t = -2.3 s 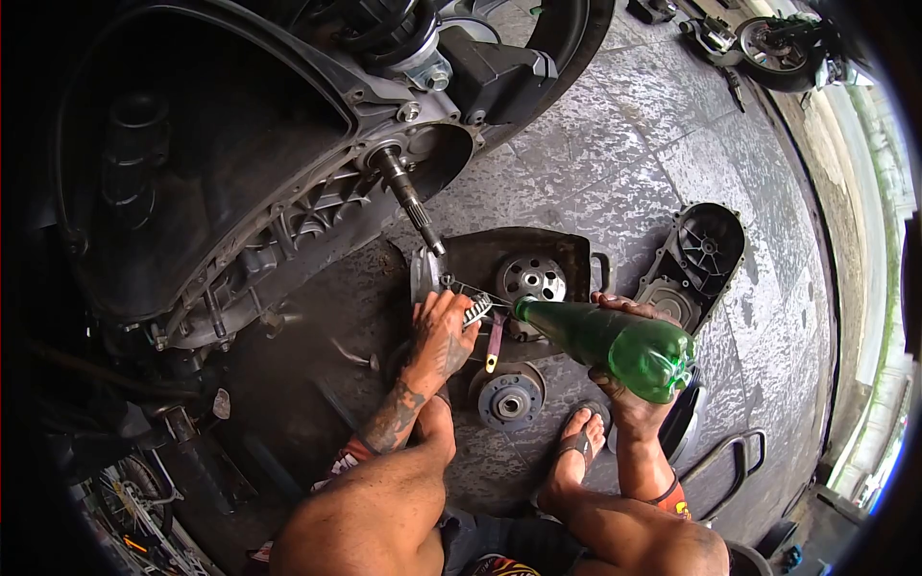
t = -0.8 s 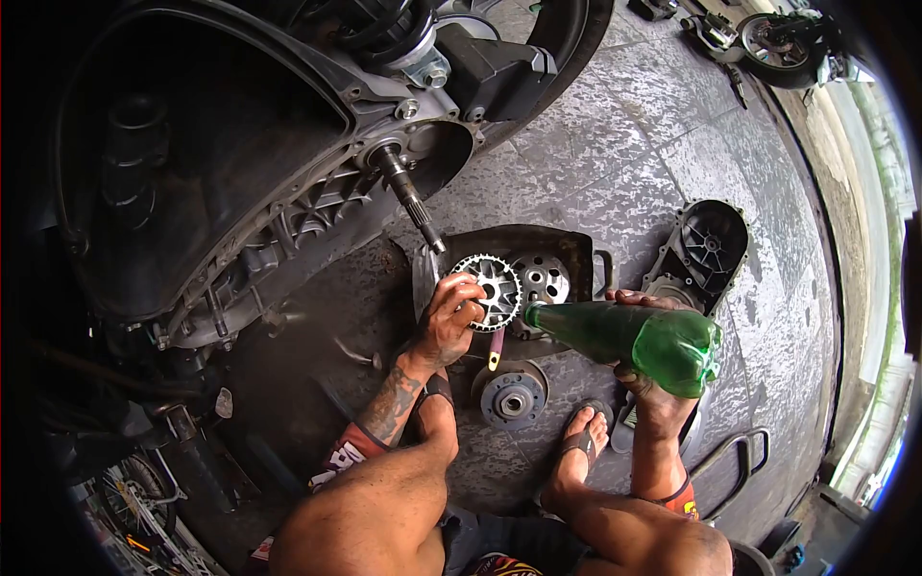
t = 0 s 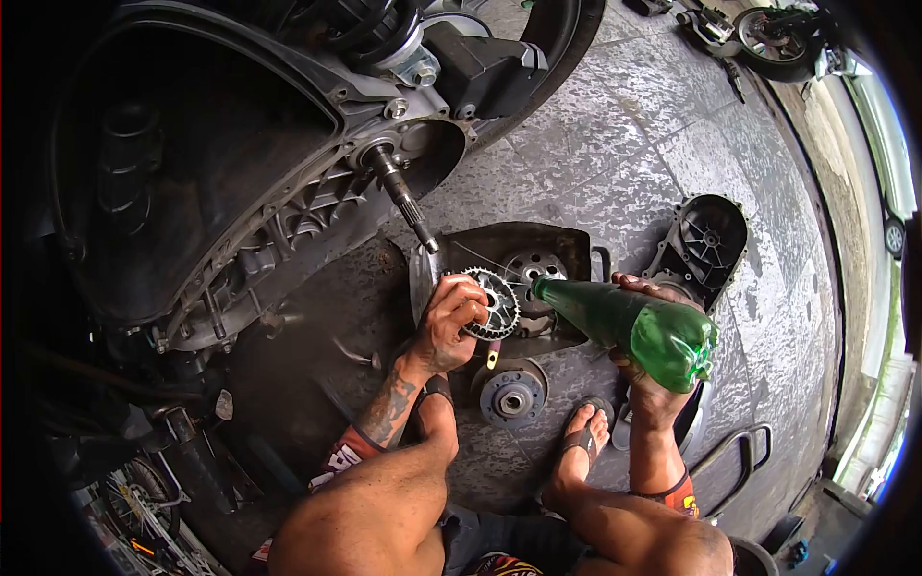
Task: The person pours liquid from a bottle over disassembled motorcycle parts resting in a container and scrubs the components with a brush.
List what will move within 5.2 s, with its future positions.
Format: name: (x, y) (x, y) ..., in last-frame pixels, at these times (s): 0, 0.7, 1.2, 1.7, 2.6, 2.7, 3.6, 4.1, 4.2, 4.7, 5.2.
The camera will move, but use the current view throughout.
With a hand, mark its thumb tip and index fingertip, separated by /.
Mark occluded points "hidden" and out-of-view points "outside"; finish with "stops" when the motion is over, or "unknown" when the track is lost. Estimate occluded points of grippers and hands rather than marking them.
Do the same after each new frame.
green plastic bottle: (634, 324) (621, 308) (601, 317) (598, 323) (625, 289) (621, 295) (603, 289) (637, 245) (641, 241) (641, 223) (640, 220)
finned silver variator pulley: (484, 304) (473, 296) (460, 297) (443, 295) (449, 303) (450, 307) (515, 332) (494, 308) (474, 307) (450, 305) (438, 305)
left hand: (470, 325)/(477, 321) (440, 306)/(446, 287) (460, 277)/(443, 244) (433, 253)/(444, 248) (440, 269)/(463, 256) (441, 275)/(470, 261) (494, 309)/(548, 286) (469, 278)/(519, 255) (447, 279)/(494, 258) (421, 278)/(464, 258) (404, 282)/(451, 258)
right hand: (597, 363)/(654, 292) (669, 313)/(663, 285) (598, 330)/(624, 292) (566, 347)/(609, 292) (665, 279)/(672, 275) (663, 287)/(673, 284) (642, 269)/(659, 276) (631, 226)/(626, 226) (634, 221)/(627, 230) (664, 236)/(639, 198) (612, 280)/(624, 284)

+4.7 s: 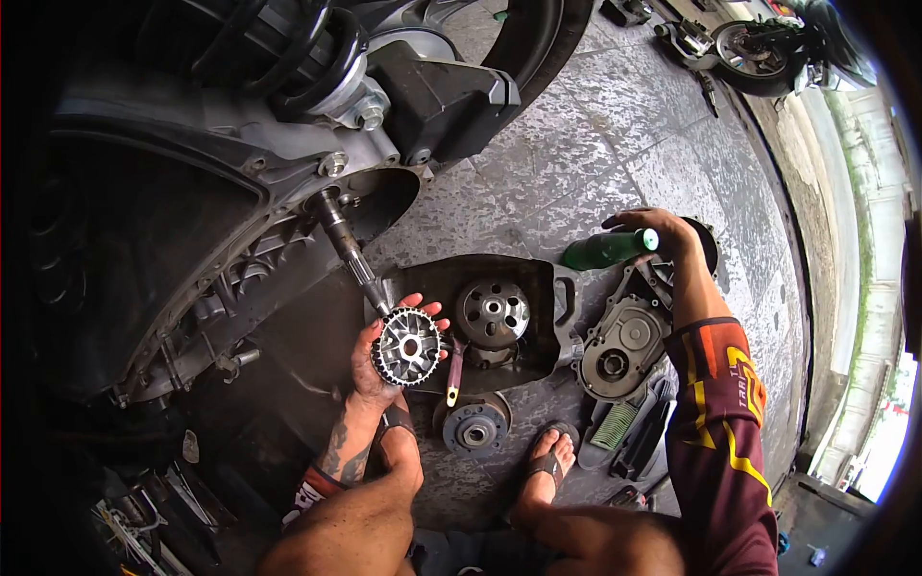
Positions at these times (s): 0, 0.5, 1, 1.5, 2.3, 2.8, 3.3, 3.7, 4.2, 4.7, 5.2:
finned silver variator pulley: (408, 347) (396, 346) (381, 350) (392, 354) (423, 360) (406, 361) (415, 351) (428, 340) (458, 336) stops
pink-handled paintbrush: (455, 372) (455, 372) (455, 372) (455, 372) (455, 372) (455, 372) (455, 372) (508, 332) (547, 293) (517, 314) (503, 307)
black cut-open plastic jug container: (475, 320) (475, 320) (480, 326) (514, 333) (527, 326) stops
left hand: (377, 322)/(421, 295) (359, 325)/(407, 295) (343, 329)/(393, 297) (357, 331)/(408, 302) (394, 336)/(444, 308) (368, 339)/(423, 304) (373, 315)/(431, 296) (392, 305)/(438, 288) (429, 295)/(465, 295) (442, 293)/(467, 295) (450, 300)/(459, 294)
right hand: (632, 264)/(607, 224) (576, 310)/(588, 311) (577, 315)/(594, 307) (604, 335)/(614, 331) (618, 333)/(634, 327) (616, 333)/(631, 325) (562, 370)/(545, 339) (509, 342)/(501, 320) (528, 292)/(531, 285) (503, 317)/(504, 310) (500, 303)/(504, 295)

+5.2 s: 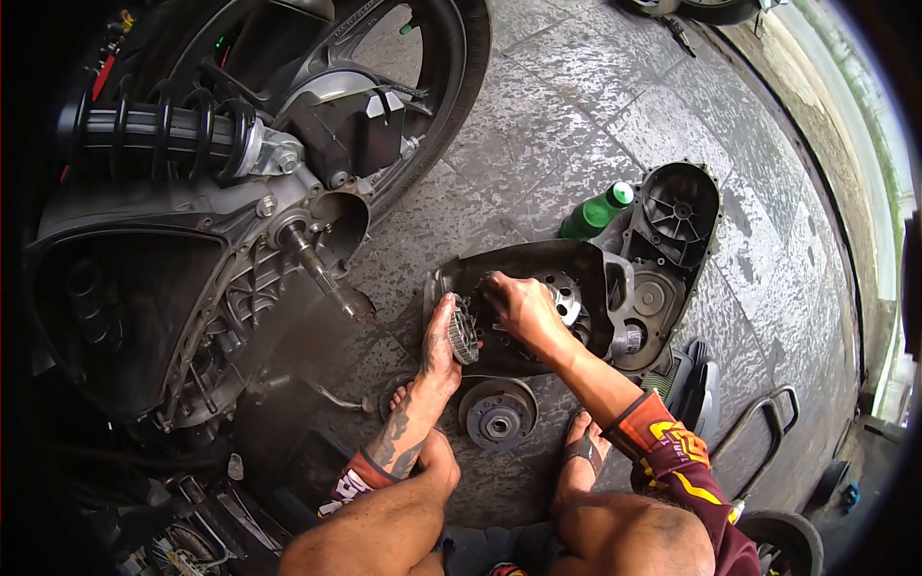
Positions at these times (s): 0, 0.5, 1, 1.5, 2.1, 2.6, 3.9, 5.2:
finned silver variator pulley: (462, 330) (458, 321) (453, 319) (453, 320) (438, 304) stops
pink-handled paintbrush: (490, 295) (505, 304) (493, 315) (497, 291) (486, 309) (482, 322) (479, 326) (494, 312)
left hand: (447, 299)/(458, 292) (425, 287)/(455, 277) (421, 287)/(452, 277) (438, 310)/(448, 272) (435, 326)/(428, 264) (443, 332)/(444, 263) (431, 323)/(439, 258) (437, 310)/(441, 256)
right hand: (491, 292)/(494, 284) (491, 310)/(493, 301) (485, 330)/(482, 320) (496, 293)/(499, 282) (484, 315)/(486, 310) (479, 338)/(478, 325) (482, 335)/(472, 321) (495, 328)/(491, 312)

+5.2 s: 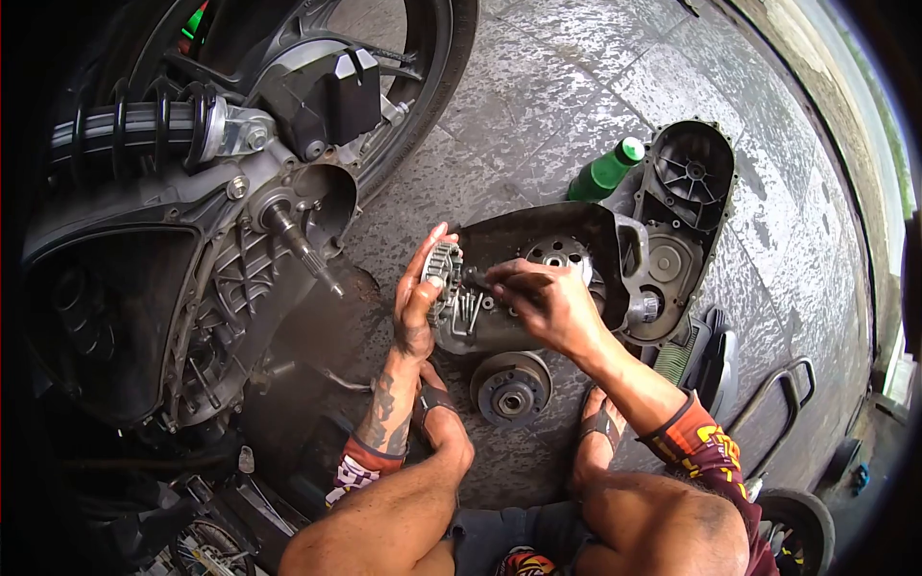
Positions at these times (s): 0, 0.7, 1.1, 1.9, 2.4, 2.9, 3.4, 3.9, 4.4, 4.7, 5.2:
finned silver variator pulley: (442, 279) (436, 280) (454, 293) (460, 307) (461, 307) (456, 308) (459, 308) (458, 310) (455, 310) (451, 308) (460, 306)
pink-handled paintbrush: (501, 282) (492, 281) (500, 266) (503, 281) (487, 272) (505, 276) (495, 288) (493, 285) (490, 297) (506, 260) (497, 301)
left hand: (436, 284)/(440, 226) (409, 266)/(428, 221) (421, 258)/(453, 246) (433, 264)/(466, 272) (432, 266)/(468, 271) (420, 269)/(472, 277) (425, 265)/(477, 279) (432, 267)/(475, 279) (426, 267)/(469, 279) (416, 265)/(461, 266) (422, 268)/(482, 277)
right hand: (501, 300)/(496, 282) (504, 289)/(492, 273) (502, 275)/(496, 262) (504, 293)/(504, 281) (503, 276)/(492, 262) (512, 288)/(502, 269) (498, 311)/(493, 290) (494, 310)/(490, 284) (497, 325)/(487, 300) (508, 265)/(499, 247) (496, 314)/(485, 292)

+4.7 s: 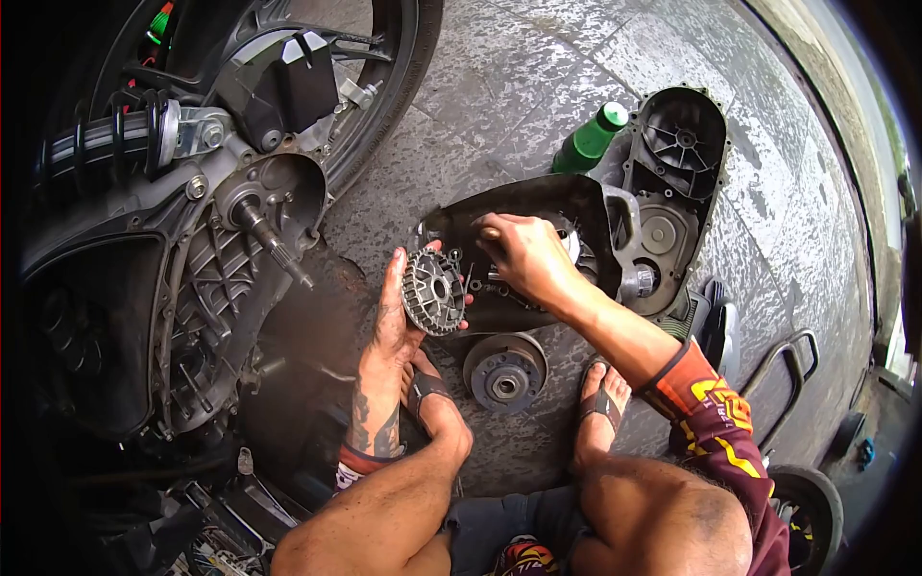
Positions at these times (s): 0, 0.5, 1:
pink-handled paintbrush: (488, 239) (479, 282) (477, 279)
left hand: (394, 250)/(442, 248) (401, 252)/(464, 258) (394, 261)/(460, 273)
right hand: (490, 243)/(480, 226) (478, 296)/(465, 273) (486, 298)/(469, 276)

